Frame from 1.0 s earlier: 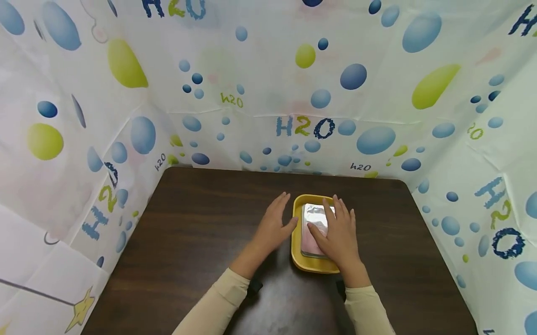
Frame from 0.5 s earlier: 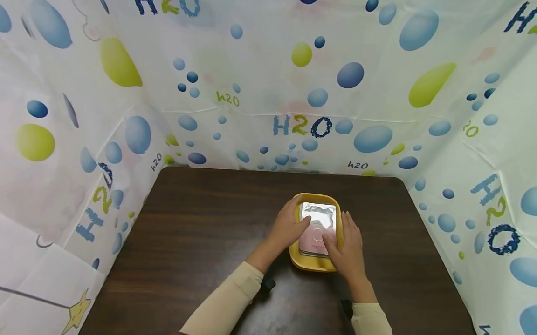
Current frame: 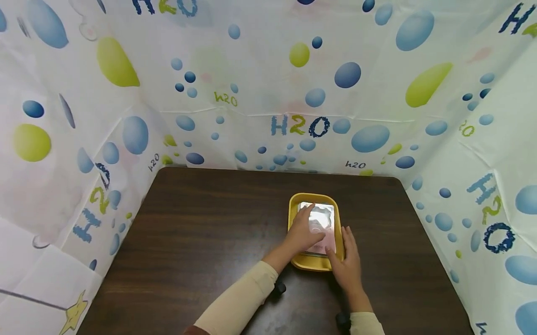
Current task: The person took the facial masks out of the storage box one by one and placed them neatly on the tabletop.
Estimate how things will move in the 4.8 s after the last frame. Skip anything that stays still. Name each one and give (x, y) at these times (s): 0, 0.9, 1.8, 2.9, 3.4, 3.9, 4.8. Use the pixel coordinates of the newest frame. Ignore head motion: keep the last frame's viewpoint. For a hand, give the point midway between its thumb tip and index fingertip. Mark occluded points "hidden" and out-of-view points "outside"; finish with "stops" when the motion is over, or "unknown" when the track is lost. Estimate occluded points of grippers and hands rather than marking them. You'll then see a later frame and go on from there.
pink and silver facial mask packet: (317, 229) (320, 229) (320, 229) (290, 195) (271, 195) (260, 205) (261, 210)
left hand: (313, 219) (315, 235) (311, 226) (277, 193) (257, 192) (248, 201) (253, 213)

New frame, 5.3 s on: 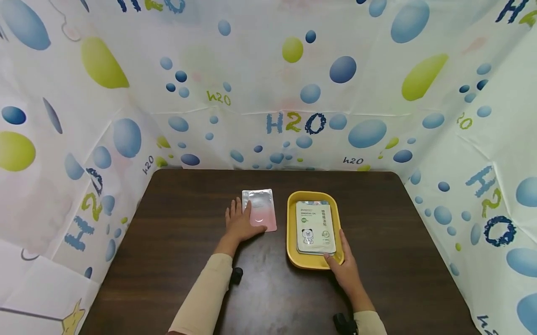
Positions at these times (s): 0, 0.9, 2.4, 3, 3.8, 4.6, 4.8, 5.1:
left hand: (252, 213) (249, 198) (292, 202) (303, 206) (305, 211) (309, 216) (308, 214) (303, 210)

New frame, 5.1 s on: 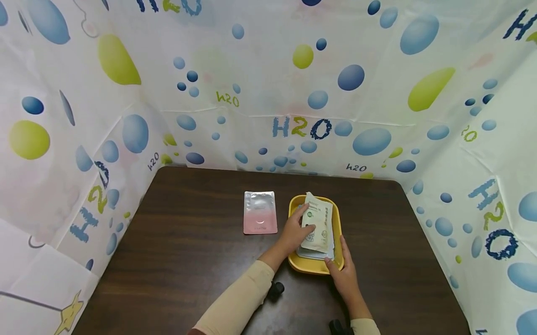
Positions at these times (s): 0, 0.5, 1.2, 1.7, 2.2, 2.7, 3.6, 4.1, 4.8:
white panda facial mask packet: (316, 222) (313, 218) (284, 199) (252, 195) (227, 206) (225, 213) stops
left hand: (306, 213) (299, 208) (268, 192) (236, 186) (213, 197) (216, 209) (215, 208) (216, 198) (247, 184)

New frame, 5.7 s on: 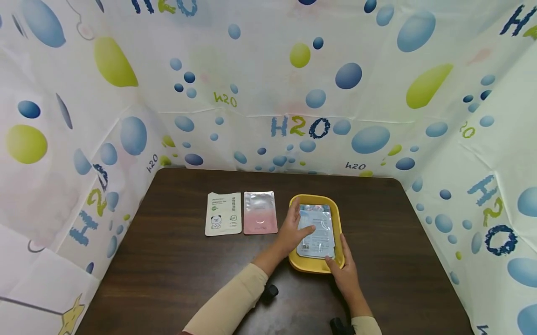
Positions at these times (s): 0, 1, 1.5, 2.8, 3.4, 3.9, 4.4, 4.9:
plain light blue facial mask packet: (316, 231) (316, 232) (317, 234) (324, 232) (320, 225) (305, 208) (274, 189) (235, 184)
left hand: (300, 211) (311, 217) (313, 222) (314, 225) (307, 217) (290, 202) (258, 183) (218, 178)

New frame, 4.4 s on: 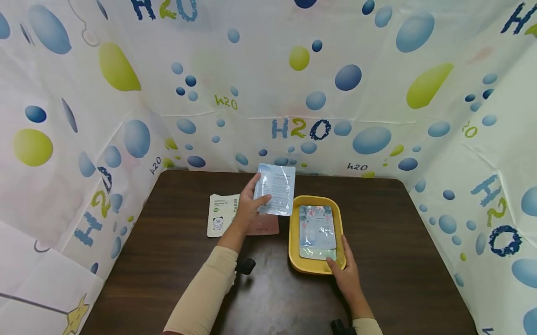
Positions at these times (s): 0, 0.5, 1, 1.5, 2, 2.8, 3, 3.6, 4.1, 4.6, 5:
plain light blue facial mask packet: (274, 190) (235, 185) (202, 200) (188, 210) (188, 214) stops
left hand: (259, 184) (219, 179) (186, 194) (174, 203) (179, 212) unknown

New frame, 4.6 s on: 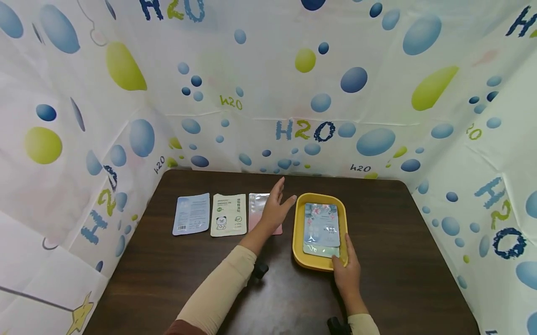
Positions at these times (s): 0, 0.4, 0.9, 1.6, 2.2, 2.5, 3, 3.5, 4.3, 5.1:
blue floral facial mask packet: (321, 225) (321, 225) (321, 225) (324, 225) (327, 231) (326, 232) (321, 220) (303, 212) (265, 219) (265, 242)
left hand: (284, 187) (300, 195) (313, 207) (317, 212) (320, 215) (320, 217) (310, 204) (289, 195) (253, 204) (253, 236)

